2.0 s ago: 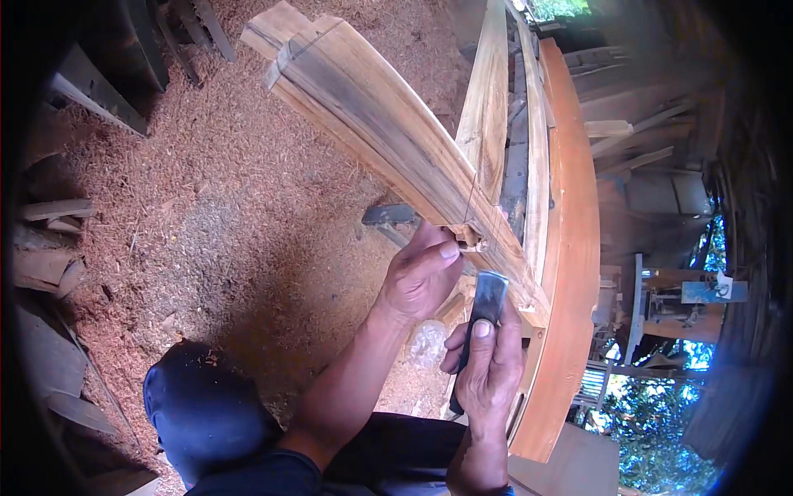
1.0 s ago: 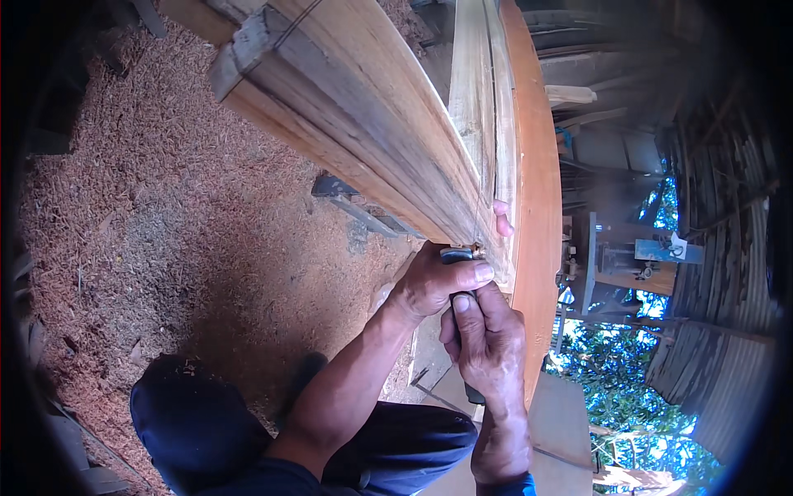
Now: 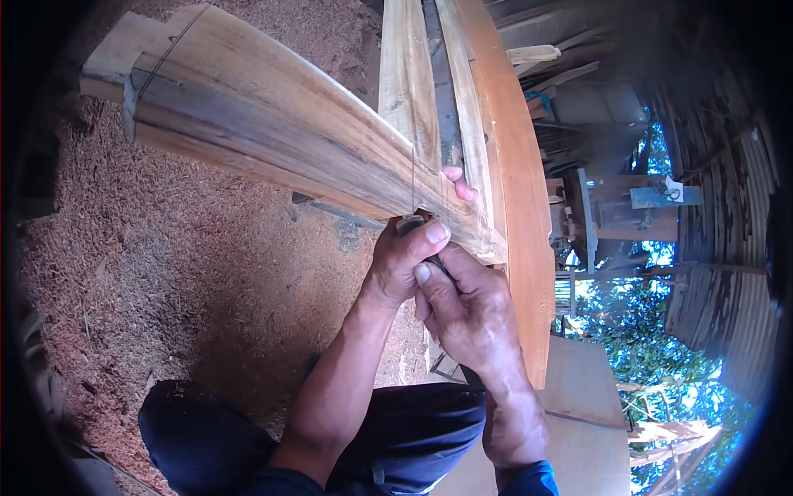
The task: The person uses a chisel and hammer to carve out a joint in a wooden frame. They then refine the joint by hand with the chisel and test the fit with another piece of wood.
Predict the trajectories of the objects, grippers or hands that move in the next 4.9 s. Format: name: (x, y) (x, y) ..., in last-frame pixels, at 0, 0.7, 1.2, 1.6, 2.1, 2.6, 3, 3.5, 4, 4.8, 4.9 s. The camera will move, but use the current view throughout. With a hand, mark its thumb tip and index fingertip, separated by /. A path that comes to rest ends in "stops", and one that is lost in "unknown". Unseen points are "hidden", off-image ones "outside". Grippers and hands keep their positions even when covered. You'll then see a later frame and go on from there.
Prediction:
flat dark steel chisel: (437, 273) (435, 290) (438, 282) (434, 279) (433, 270) (434, 281) (424, 285) (429, 275) (440, 283) stops
left hand: (439, 231)/(453, 172) (448, 259)/(452, 168) (446, 232)/(458, 176) (441, 221)/(449, 169) (439, 216)/(447, 169) (431, 262)/(441, 170) (437, 254)/(443, 167) (443, 235)/(447, 174) (429, 262)/(445, 167) (453, 253)/(447, 168) (455, 248)/(445, 169)
right hand: (424, 267)/(415, 266) (435, 307)/(446, 254) (437, 299)/(447, 247) (435, 292)/(441, 244) (432, 289)/(442, 240) (435, 302)/(444, 249) (423, 299)/(435, 255) (424, 294)/(441, 245) (435, 296)/(449, 251) (441, 295)/(453, 251) (442, 294)/(455, 249)

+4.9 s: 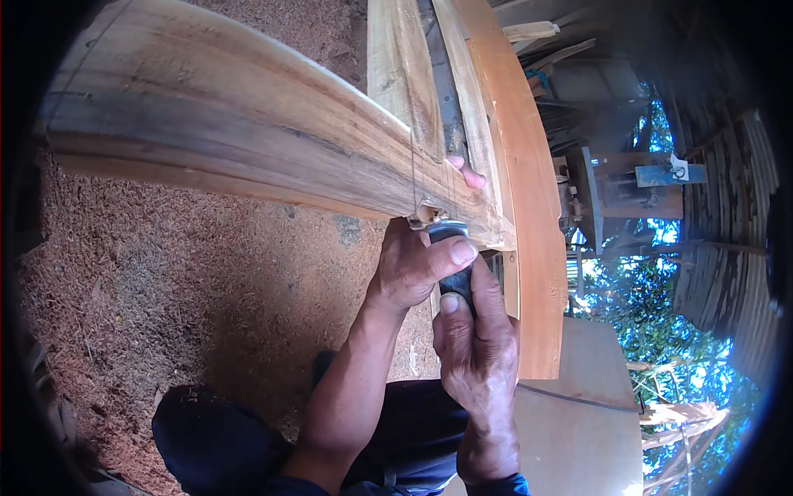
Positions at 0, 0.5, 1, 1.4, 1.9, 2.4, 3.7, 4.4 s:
flat dark steel chisel: (455, 284) (447, 274) (451, 304) (263, 304) (266, 328) (268, 339) (281, 353) (245, 354)
left hand: (465, 248)/(449, 156) (453, 232)/(450, 161) (351, 240)/(329, 177) (398, 261)/outside (323, 268)/(292, 109) (318, 250)/(290, 113) (331, 244)/(283, 107) (337, 267)/(306, 96)
right hand: (452, 296)/(464, 245) (439, 293)/(451, 240) (444, 319)/(435, 299) (306, 272)/(279, 229) (296, 260)/(268, 197) (294, 262)/(273, 217) (321, 242)/(282, 201) (306, 251)/(247, 164)

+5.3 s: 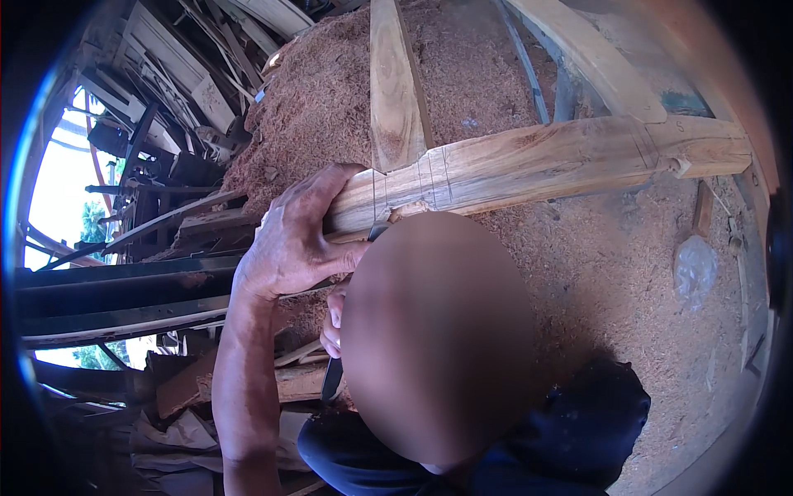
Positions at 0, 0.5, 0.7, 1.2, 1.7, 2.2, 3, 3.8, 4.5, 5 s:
flat dark steel chisel: (337, 353) (352, 310) (352, 308) (349, 301) (334, 376) (488, 294) (505, 293) (584, 255) (580, 252) (571, 278)
left hand: (391, 267)/(361, 173) (392, 249)/(362, 178) (392, 242)/(363, 179) (396, 246)/(366, 180) (378, 211)/(363, 175) (402, 217)/(375, 172) (421, 210)/(380, 178) (629, 168)/(620, 102) (619, 189)/(624, 104) (642, 217)/(595, 97)
right hand: (378, 257)/(354, 235) (377, 253)/(351, 233) (374, 251)/(350, 231) (382, 247)/(357, 224) (399, 252)/(358, 235) (537, 284)/(517, 227) (521, 275)/(502, 239) (630, 241)/(601, 210) (623, 227)/(590, 194) (608, 225)/(576, 207)

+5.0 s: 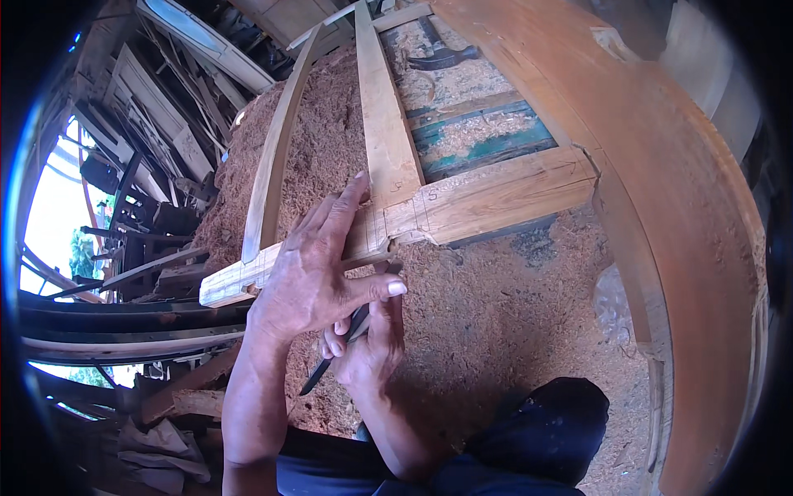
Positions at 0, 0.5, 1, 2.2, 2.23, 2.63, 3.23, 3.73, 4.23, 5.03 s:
flat dark steel chisel: (351, 329) (328, 373) (324, 375) (327, 371) (324, 373) (416, 310) (463, 302) (463, 298) (466, 296) (227, 35)
left hand: (404, 282)/(364, 188) (387, 271)/(361, 211) (400, 272)/(363, 215) (389, 260)/(364, 216) (388, 259)/(364, 218) (409, 250)/(371, 206) (430, 235)/(376, 213) (412, 203)/(376, 200) (408, 235)/(374, 207) (415, 262)/(369, 194)
right hand: (392, 288)/(364, 276) (387, 283)/(370, 257) (392, 280)/(367, 256) (385, 272)/(357, 250) (385, 272)/(356, 251) (472, 288)/(463, 254) (503, 280)/(493, 253) (494, 274)/(486, 251) (501, 269)/(493, 249) (231, 42)/(263, 30)

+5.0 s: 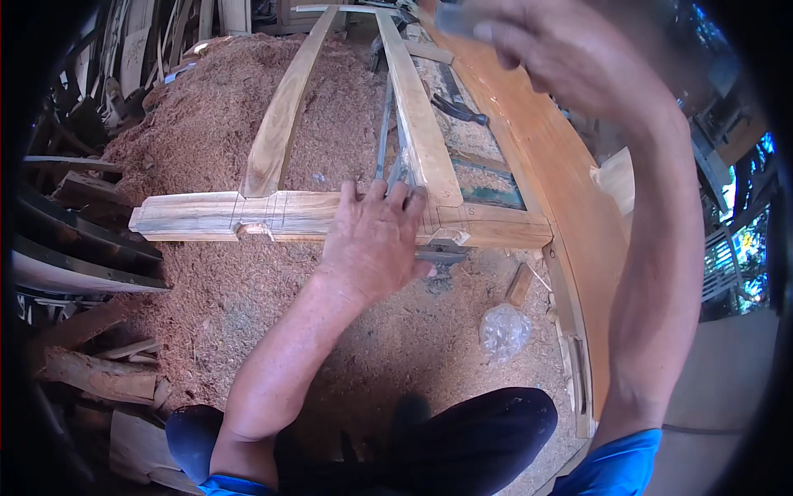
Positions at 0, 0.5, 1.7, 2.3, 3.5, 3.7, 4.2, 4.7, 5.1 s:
flat dark steel chisel: (477, 22) (532, 201) (454, 215) (487, 227) (523, 248) (551, 282) (593, 274) (634, 236) (571, 194)
left hand: (426, 254)/(411, 188) (405, 259)/(387, 200) (372, 233)/(372, 224) (375, 238)/(370, 222) (397, 244)/(390, 192) (442, 246)/(437, 192) (445, 232)/(447, 209) (448, 241)/(438, 212) (446, 223)/(415, 212)
right hand: (486, 36)/(493, 48) (502, 231)/(471, 220) (482, 221)/(483, 218) (505, 235)/(493, 221) (487, 243)/(486, 229) (509, 280)/(514, 264) (570, 273)/(573, 248) (629, 250)/(629, 218) (598, 230)/(588, 185)

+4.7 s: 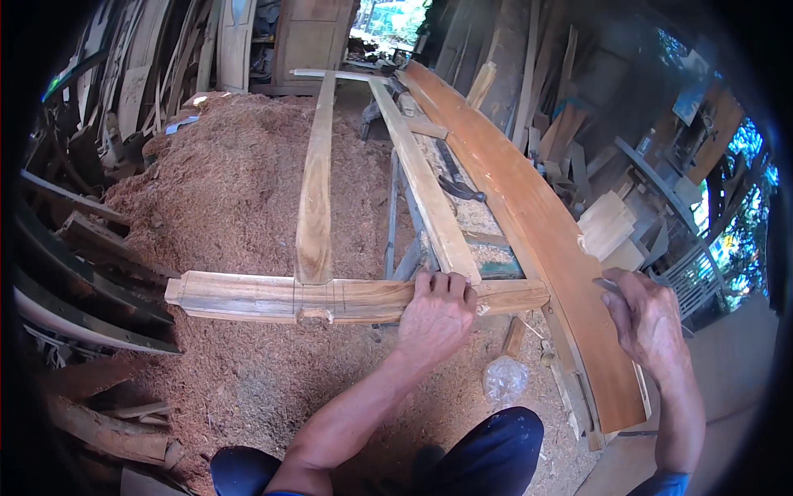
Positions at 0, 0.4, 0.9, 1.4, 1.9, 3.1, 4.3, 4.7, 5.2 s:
flat dark steel chisel: (616, 290) (567, 265) (599, 269) (617, 307) (628, 335) (612, 361) hidden outside (662, 464)
left hand: (467, 311)/(458, 288) (469, 297)/(440, 289) (465, 278)/(444, 271) (458, 279)/(428, 269) (455, 278)/(433, 274) (452, 298)/(427, 292) outside outside (710, 386)/(691, 388)
right hand: (613, 301)/(611, 279) (589, 290)/(579, 256) (613, 293)/(606, 260) (643, 324)/(640, 301) (613, 344)/(619, 319) (598, 373)/(603, 347) unknown

